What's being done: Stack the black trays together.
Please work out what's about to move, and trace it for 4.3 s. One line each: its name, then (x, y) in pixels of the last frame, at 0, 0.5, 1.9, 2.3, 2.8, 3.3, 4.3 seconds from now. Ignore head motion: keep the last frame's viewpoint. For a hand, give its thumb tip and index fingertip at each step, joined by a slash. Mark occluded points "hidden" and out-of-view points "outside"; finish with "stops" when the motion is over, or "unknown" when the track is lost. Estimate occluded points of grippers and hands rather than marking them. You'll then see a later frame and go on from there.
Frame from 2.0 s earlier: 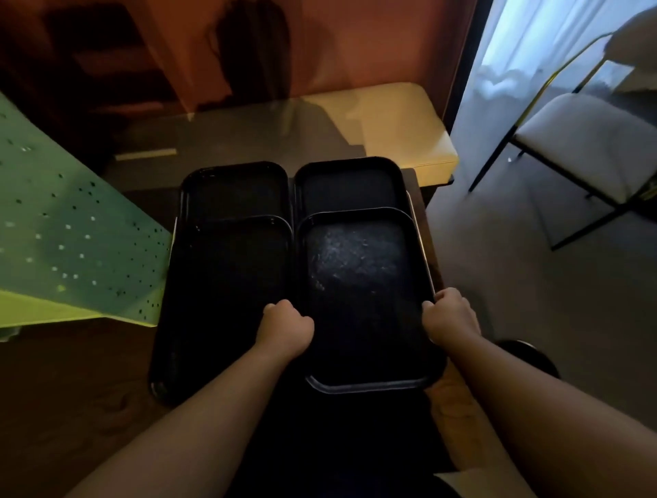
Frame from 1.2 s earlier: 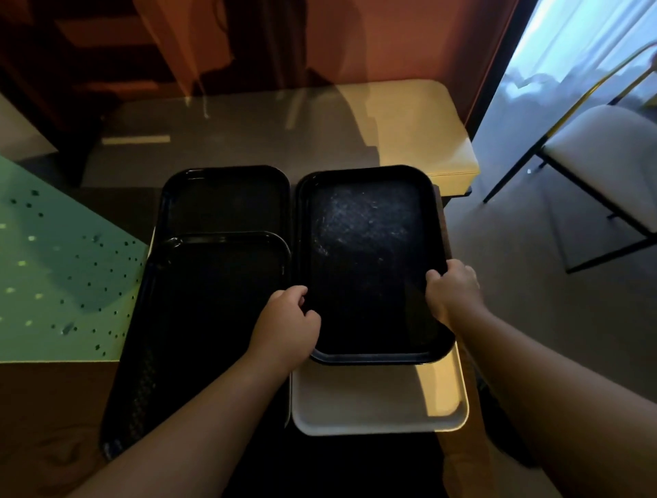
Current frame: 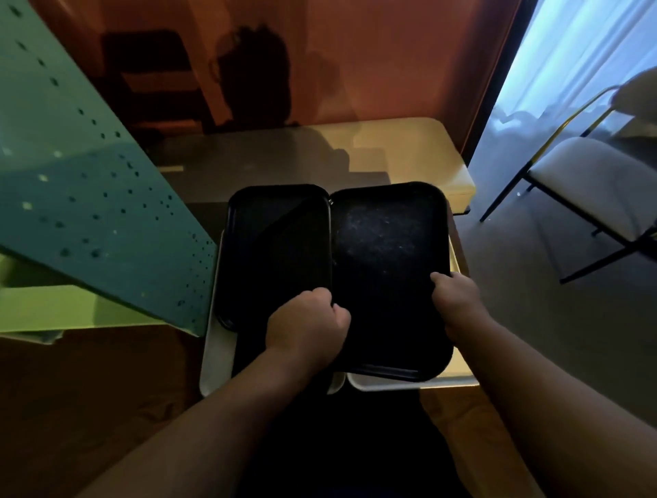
black tray: (282, 287) (274, 293) (307, 290) (286, 259) (285, 256) (283, 252) (298, 251)
scuffed black tray: (388, 279) (350, 284) hidden hidden hidden hidden hidden
left hand: (335, 300)/(324, 316) (324, 299)/(314, 316) (240, 314)/(210, 292) (228, 294)/(207, 290) (231, 286)/(205, 277) (242, 284)/(215, 264) (207, 280)/(209, 289)
right hand: (433, 277)/(425, 280) (353, 282)/(348, 299) (344, 287)/(340, 277) (327, 234)/(324, 245) (326, 240)/(336, 240) (325, 249)/(336, 242) (359, 232)/(350, 240)

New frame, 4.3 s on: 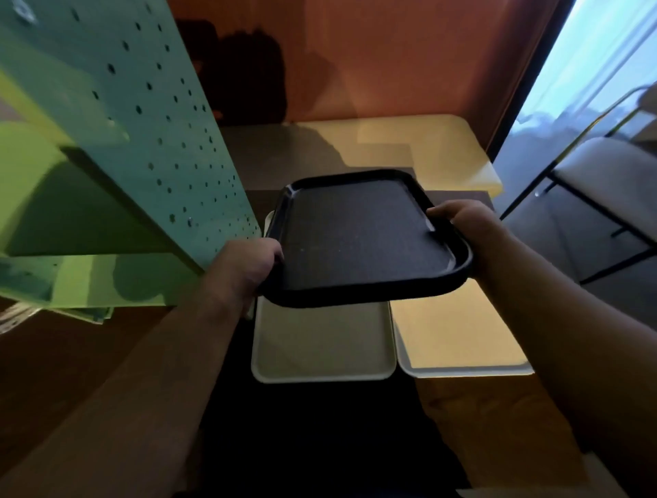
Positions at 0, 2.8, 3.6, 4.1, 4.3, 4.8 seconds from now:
black tray: (361, 234) hidden outside (14, 172) (16, 161) (43, 146)

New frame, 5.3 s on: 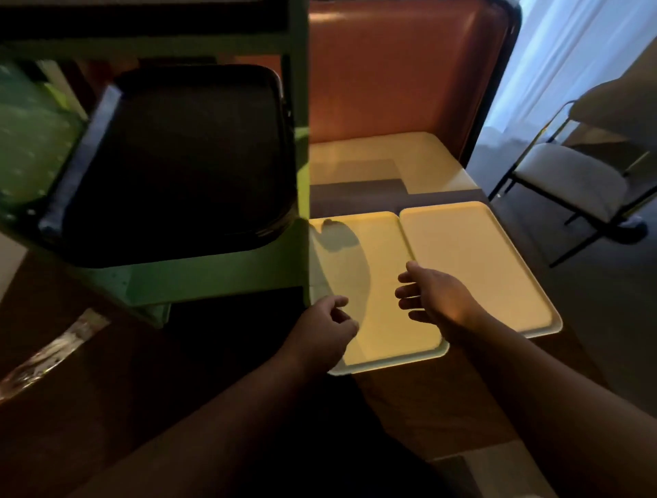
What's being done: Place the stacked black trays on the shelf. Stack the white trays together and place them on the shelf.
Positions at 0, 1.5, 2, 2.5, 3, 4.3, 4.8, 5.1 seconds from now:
white tray: (477, 267) (413, 264) (369, 286) (370, 288) (388, 276) (206, 196) (46, 232) (127, 294)
white tray: (370, 287) (370, 287) hidden hidden hidden (231, 265) (106, 280) (158, 310)
left hand: (353, 322)/(347, 299) (363, 308)/(367, 299) (313, 336)/(315, 335) (323, 347)/(303, 330) (336, 317)/(331, 325) unknown
right hand: (409, 262)/(396, 280) (473, 285)/(465, 294) (428, 308)/(425, 295) (435, 315)/(432, 304) (453, 293)/(448, 295) (417, 132)/(350, 213) (258, 198)/(176, 248) (269, 282)/(247, 291)

